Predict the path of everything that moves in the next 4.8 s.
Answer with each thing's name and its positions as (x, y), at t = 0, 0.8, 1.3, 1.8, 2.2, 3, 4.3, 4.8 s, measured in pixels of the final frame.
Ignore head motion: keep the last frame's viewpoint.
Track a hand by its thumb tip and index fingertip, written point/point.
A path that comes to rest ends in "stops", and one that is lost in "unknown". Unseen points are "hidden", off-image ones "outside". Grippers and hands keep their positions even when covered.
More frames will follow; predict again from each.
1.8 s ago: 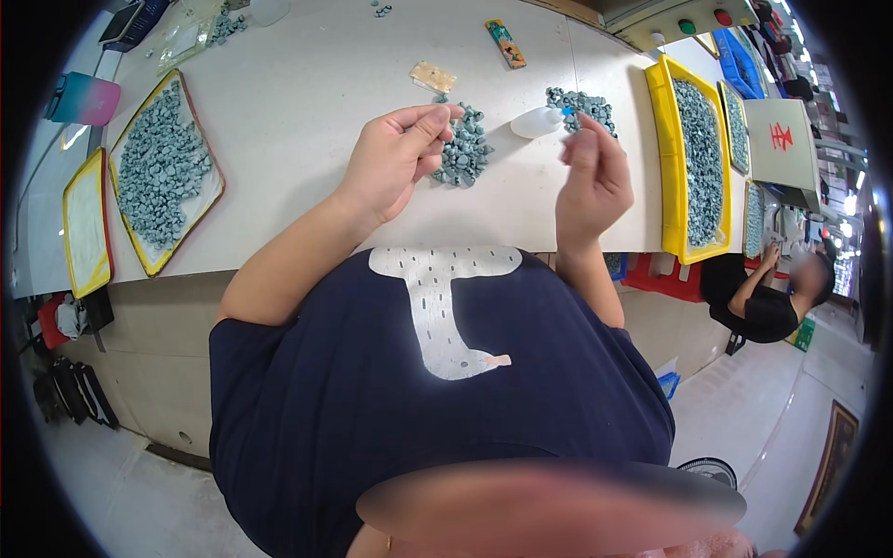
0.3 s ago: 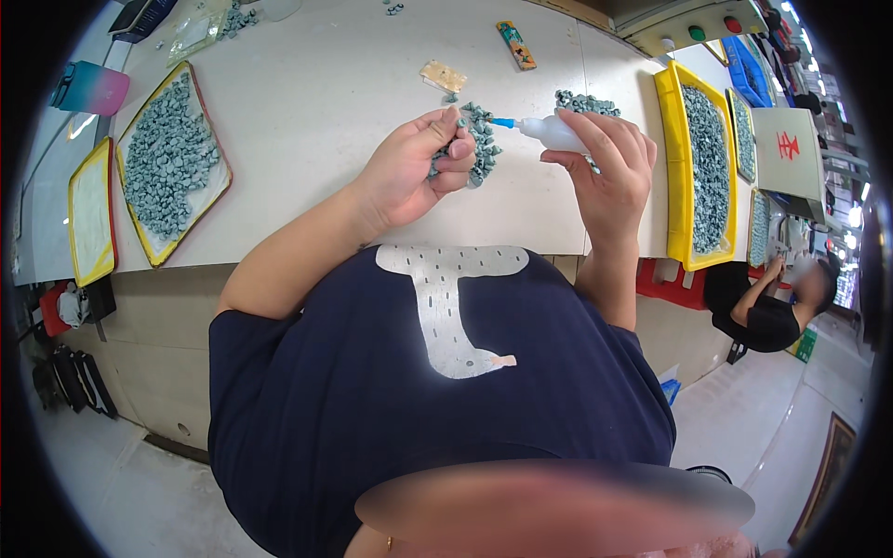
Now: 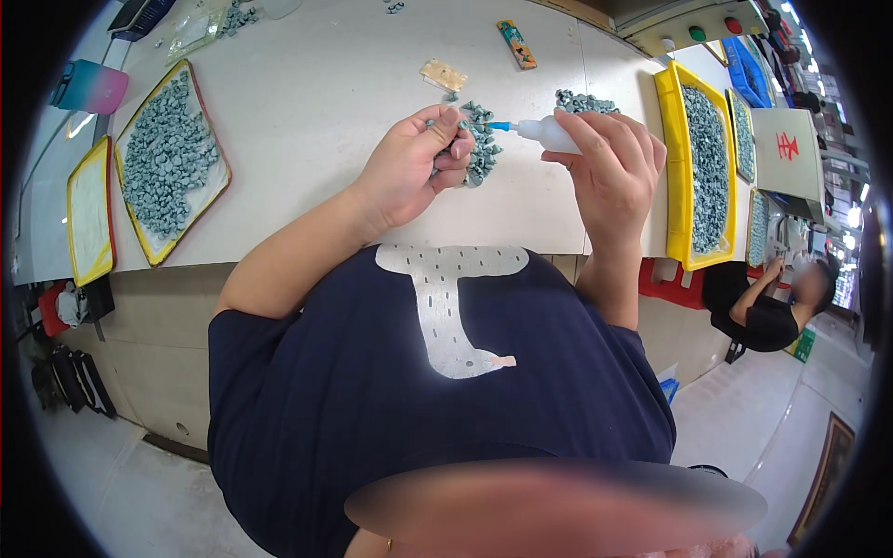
white glue bottle with blue nozzle: (550, 134) (544, 132) (538, 117) stops
handful of small grey-green parts: hidden hidden hidden hidden hidden (443, 135) (433, 142) (419, 126)
small grey-green cap: hidden hidden hidden hidden (586, 156) (487, 132) (483, 138) hidden
left hand: (455, 107)/(462, 132) (453, 107)/(462, 131) (455, 116)/(457, 132) (460, 121)/(463, 138) (466, 124)/(467, 144) (467, 122)/(472, 146) (470, 134)/(470, 143) (455, 110)/(459, 133)
right hand: (551, 147)/(562, 118) (552, 144)/(557, 115) (520, 131)/(542, 106) (593, 156)/(596, 154) (583, 162)/(589, 154) (492, 156)/(495, 134) (482, 149)/(489, 144) (527, 144)/(529, 129)

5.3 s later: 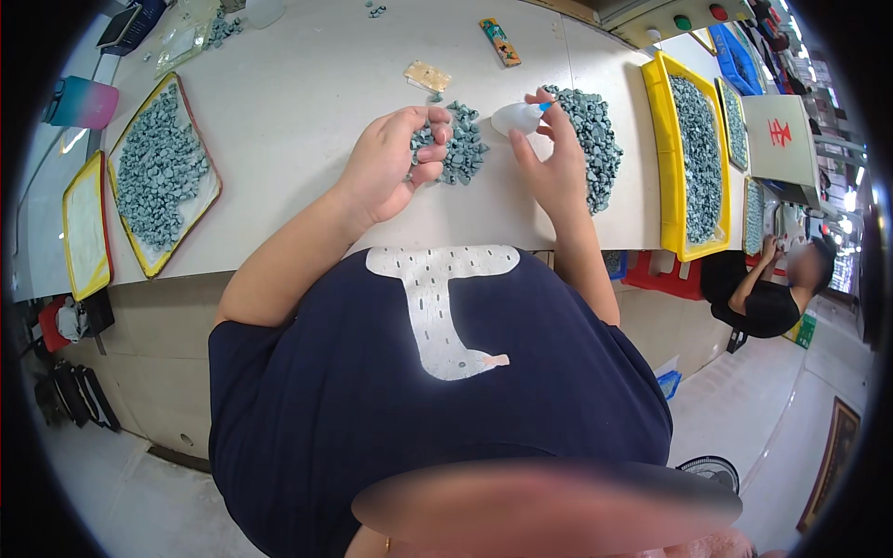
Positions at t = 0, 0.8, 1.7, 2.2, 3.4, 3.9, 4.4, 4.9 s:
white glue bottle with blue nozzle: (516, 119) (532, 123) (536, 130) (530, 127) (534, 116) stops
handful of small grey-green parts: (421, 138) (418, 168) (421, 174) (421, 176) (423, 182) (428, 166) (434, 150) (439, 133)
small grey-green cap: hidden hidden hidden hidden hidden (559, 156) (475, 137) (471, 140)
left hand: (426, 110)/(448, 116) (438, 118)/(456, 121) (446, 119)/(453, 124) (448, 120)/(455, 125) (455, 133)/(460, 134) stops
right hand: (515, 132)/(539, 93) (512, 140)/(538, 99) (548, 140)/(546, 115) (552, 136)/(538, 111) (581, 146)/(579, 135) (561, 165)/(559, 149) (481, 146)/(484, 135) (478, 159)/(482, 139)

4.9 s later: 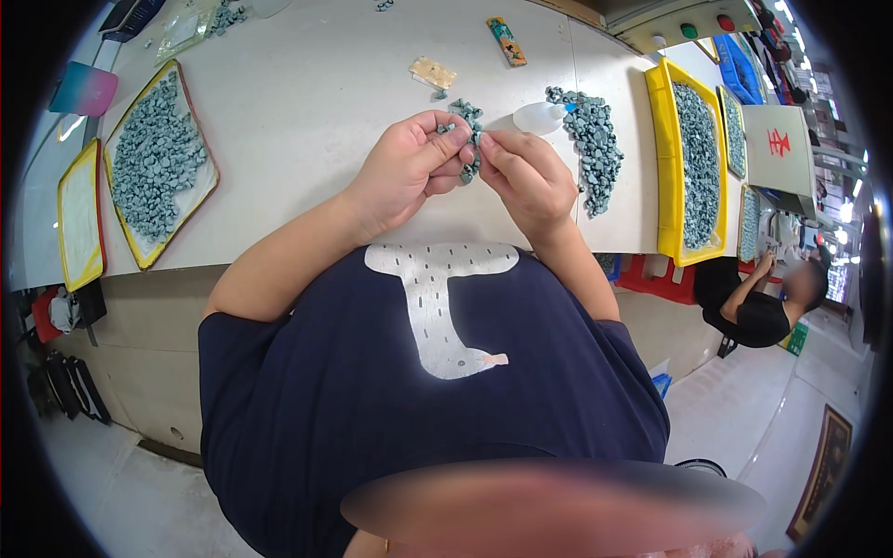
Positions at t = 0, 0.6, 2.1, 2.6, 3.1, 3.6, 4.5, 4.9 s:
handful of small grey-green parts: (444, 130) (436, 134) (430, 119) (398, 128) (411, 130) (424, 132) hidden hidden
left hand: (461, 126)/(468, 133) (460, 134)/(464, 137) (448, 115)/(455, 118) (403, 96)/(425, 93) (453, 119)/(469, 135) (460, 128)/(466, 132) (455, 120)/(464, 128) (449, 111)/(459, 122)
right hand: (481, 158)/(487, 138) (473, 157)/(481, 148) (471, 142)/(475, 119) (447, 205)/(428, 188) (470, 150)/(474, 134) (484, 156)/(477, 133) (522, 126)/(542, 112) (534, 145)/(557, 109)

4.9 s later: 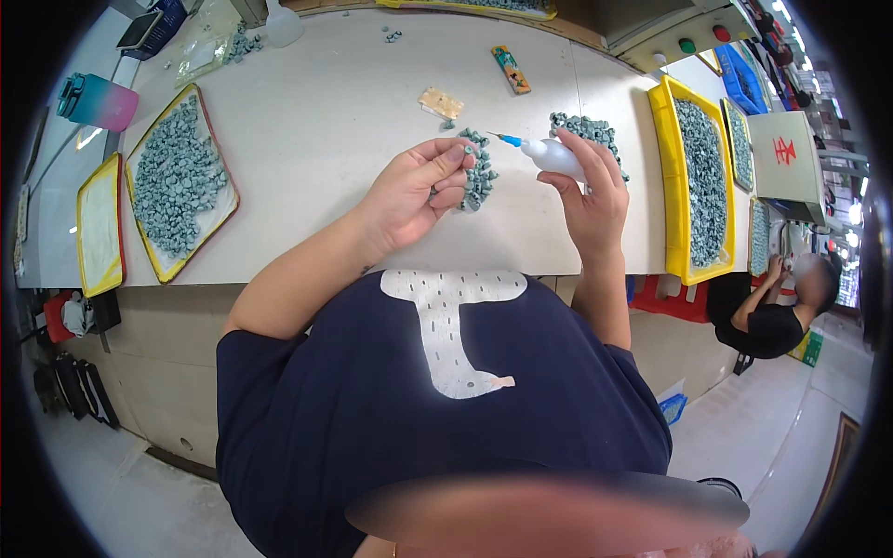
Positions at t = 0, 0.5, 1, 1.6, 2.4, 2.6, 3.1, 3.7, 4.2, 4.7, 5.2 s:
heap of small grey-green caps: (592, 137) (592, 137) (592, 137) (592, 137) (592, 137) (592, 137) (604, 166) (591, 155) stops
small grey-green cap: hidden hidden hidden hidden hidden hidden hidden hidden (581, 173) (495, 174) (488, 164)
left hand: (456, 142)/(466, 151) (456, 143)/(467, 153) (458, 146)/(472, 154) (456, 147)/(467, 152) (455, 145)/(463, 157) (457, 146)/(465, 158) (460, 149)/(468, 163) (459, 150)/(467, 162) (466, 157)/(475, 162) (471, 160)/(481, 169) (470, 157)/(485, 167)
right hand: (538, 172)/(558, 136) (556, 169)/(558, 144) (562, 164)/(552, 144) (526, 165)/(541, 147) (581, 162)/(585, 152) (581, 161)/(583, 153) (594, 228)/(624, 195) (593, 184)/(596, 175) (585, 177)/(582, 166) (508, 168)/(514, 164) (490, 175)/(491, 159)

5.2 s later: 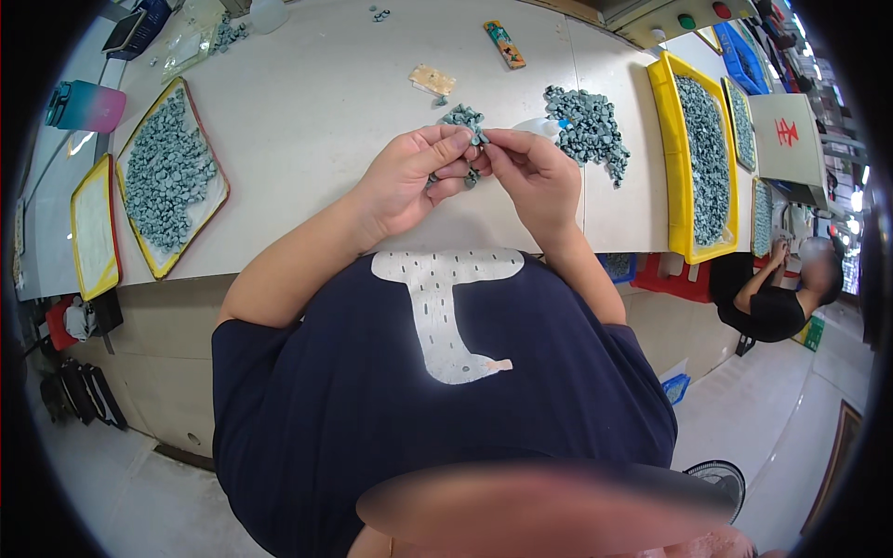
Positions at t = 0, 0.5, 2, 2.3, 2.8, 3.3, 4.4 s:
handful of small grey-green parts: (433, 179) (430, 179) (427, 154) (427, 152) (425, 150) (410, 133) (431, 166)
left hand: (463, 133)/(479, 143) (461, 132)/(473, 141) (469, 152)/(469, 150) (467, 150)/(468, 148) (468, 148)/(467, 147) (447, 121)/(453, 123) (458, 125)/(483, 128)
right hand: (485, 151)/(486, 135) (482, 154)/(486, 143) (480, 158)/(488, 152) (479, 155)/(487, 151) (480, 159)/(481, 132) (530, 143)/(543, 110) (527, 141)/(544, 104)

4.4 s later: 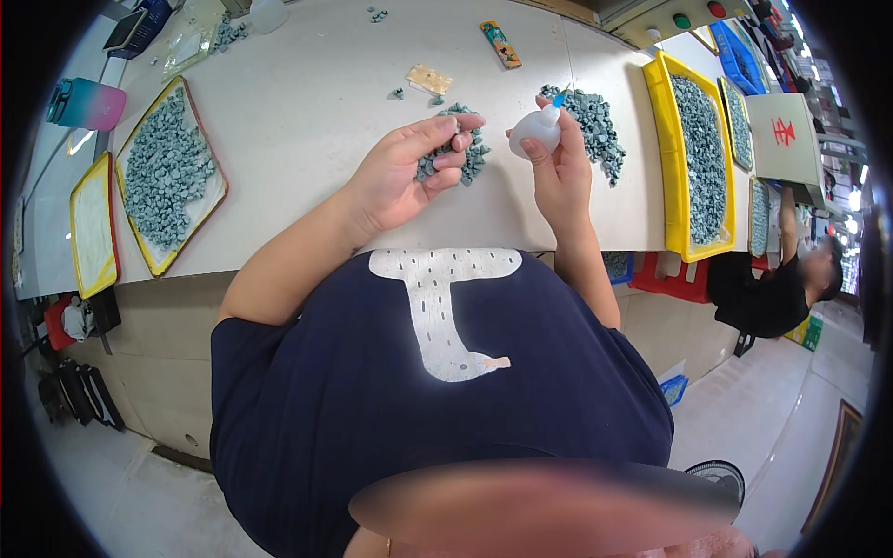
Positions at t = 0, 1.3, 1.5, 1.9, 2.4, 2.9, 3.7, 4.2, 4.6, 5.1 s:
white glue bottle with blue nozzle: (537, 131) (537, 136) (534, 134) (543, 125) (552, 115) (517, 122) stops
small grey-green cap: hidden hidden hidden hidden hidden hidden (520, 159) (502, 136) (486, 146) (485, 145)
left hand: (453, 123)/(478, 126) (446, 122)/(456, 128) (448, 123)/(457, 127) (448, 125)/(460, 127) (448, 124)/(458, 129) (451, 125)/(459, 132) (454, 129)/(464, 132) (461, 135)/(468, 136) (464, 140)/(471, 146) (464, 138)/(470, 144)
right hand: (522, 139)/(539, 102) (549, 152)/(545, 119) (543, 149)/(543, 119) unknown

